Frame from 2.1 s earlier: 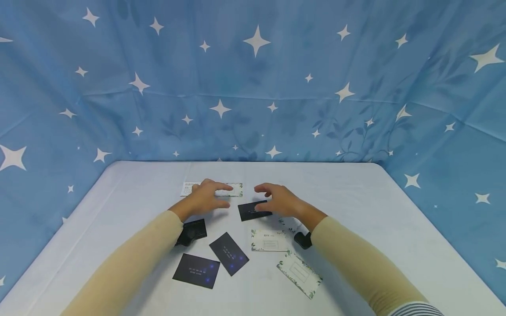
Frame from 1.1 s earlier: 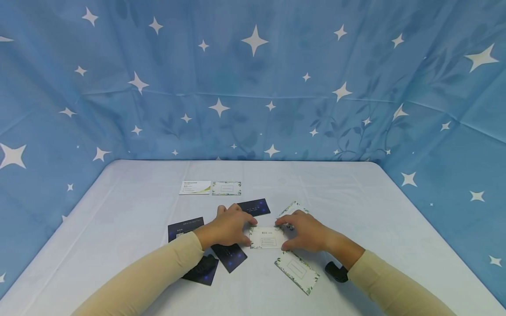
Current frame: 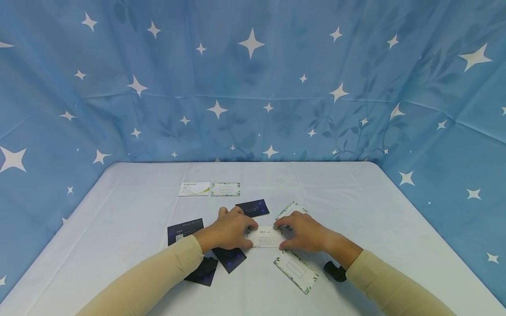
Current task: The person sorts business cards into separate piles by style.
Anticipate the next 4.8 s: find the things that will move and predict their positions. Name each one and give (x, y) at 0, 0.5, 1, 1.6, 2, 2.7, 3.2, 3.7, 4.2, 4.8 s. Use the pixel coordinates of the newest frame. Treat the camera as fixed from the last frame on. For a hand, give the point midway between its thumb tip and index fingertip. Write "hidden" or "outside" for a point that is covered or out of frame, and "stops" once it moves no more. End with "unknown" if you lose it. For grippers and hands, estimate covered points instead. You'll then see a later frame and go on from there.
white leaf-bordered business card with details: (266, 237) (266, 233) (263, 224) (234, 190) (226, 187) stops
left hand: (259, 238) (260, 235) (255, 227) (228, 191) (222, 187) (219, 188) (219, 189) (219, 189) (220, 189) (224, 182)
right hand: (280, 238) (279, 237) (277, 225) (248, 189) (240, 186) (238, 188) (239, 188) (239, 187) (239, 187) (237, 180)

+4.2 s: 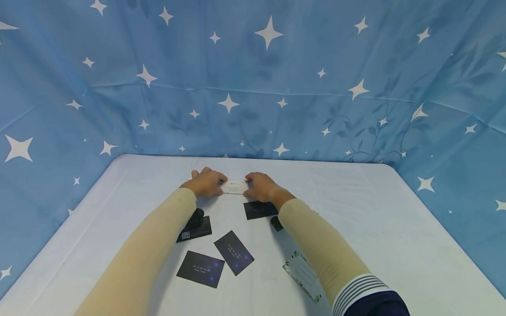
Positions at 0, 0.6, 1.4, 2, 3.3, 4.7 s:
white leaf-bordered business card: (304, 276) (304, 276) (304, 276) (300, 270) (285, 244) (238, 187)
left hand: (228, 187) (233, 180) (279, 229) (284, 251) (278, 242) (231, 185)
right hand: (248, 186) (246, 178) (298, 242) (302, 273) (295, 248) (253, 185)

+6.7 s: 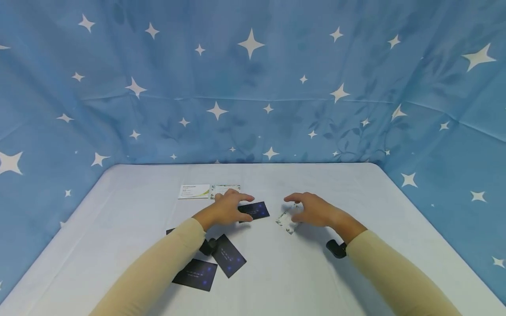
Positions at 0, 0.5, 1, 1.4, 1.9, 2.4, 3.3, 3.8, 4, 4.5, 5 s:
white leaf-bordered business card: (289, 219) (296, 219) (295, 218) (292, 217) (281, 210) (247, 194) (222, 189) stops
left hand: (257, 210) (285, 224) (287, 221) (283, 217) (269, 209) (241, 193) (221, 189) stops
right hand: (291, 210) (302, 215) (295, 216) (292, 214) (284, 209) (259, 193) (237, 190) stops

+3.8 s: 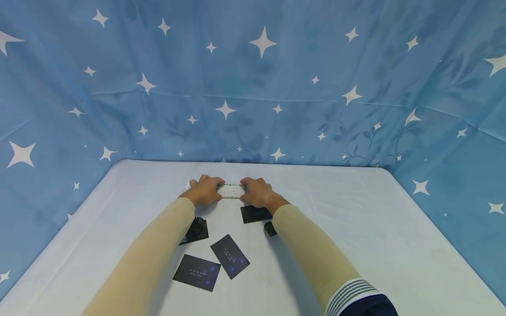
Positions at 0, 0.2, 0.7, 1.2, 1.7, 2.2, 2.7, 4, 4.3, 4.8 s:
dark navy business card: (256, 214) (256, 214) (256, 214) (256, 214) (256, 214) (259, 216) (260, 216) (265, 194) stops
left hand: (227, 190) (227, 190) (227, 190) (227, 191) (236, 191) (253, 212) (253, 215) (259, 194) stops
right hand: (243, 190) (243, 190) (244, 190) (244, 190) (251, 193) (268, 211) (271, 212) (277, 192) stops

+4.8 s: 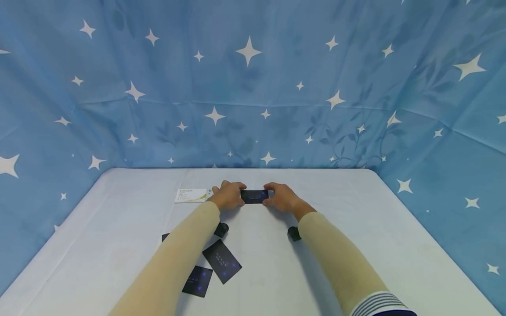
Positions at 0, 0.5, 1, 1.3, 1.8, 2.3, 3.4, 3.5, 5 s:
dark navy business card with purple glow: (222, 261) (222, 261) (222, 261) (223, 260) (228, 252) (229, 252) (232, 242) (233, 239) (255, 195)
left hand: (249, 196) (240, 201) (224, 244) (222, 252) (224, 246) (222, 247) (224, 241) (225, 239) (251, 195)
right hand: (267, 194) (265, 197) (245, 233) (239, 247) (238, 251) (238, 251) (243, 243) (245, 240) (267, 194)

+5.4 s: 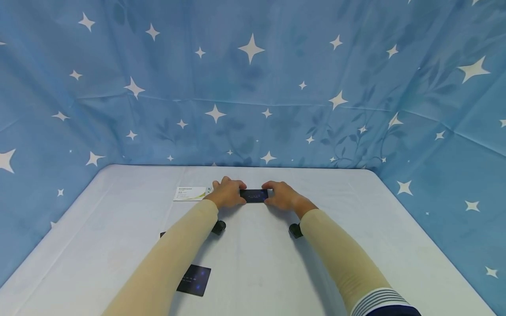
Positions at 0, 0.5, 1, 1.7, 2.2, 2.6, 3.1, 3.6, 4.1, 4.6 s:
dark business card with QR code: (163, 234) (163, 234) (163, 234) (163, 234) (166, 249) (164, 248) (193, 231) (227, 214) (243, 201) (250, 199)
left hand: (250, 196) (250, 197) (240, 194) (188, 219) (178, 242) (179, 237) (194, 223) (223, 206) (241, 196) (249, 195)
right hand: (267, 194) (267, 195) (256, 195) (210, 217) (194, 233) (195, 233) (216, 218) (244, 205) (261, 196) (267, 193)

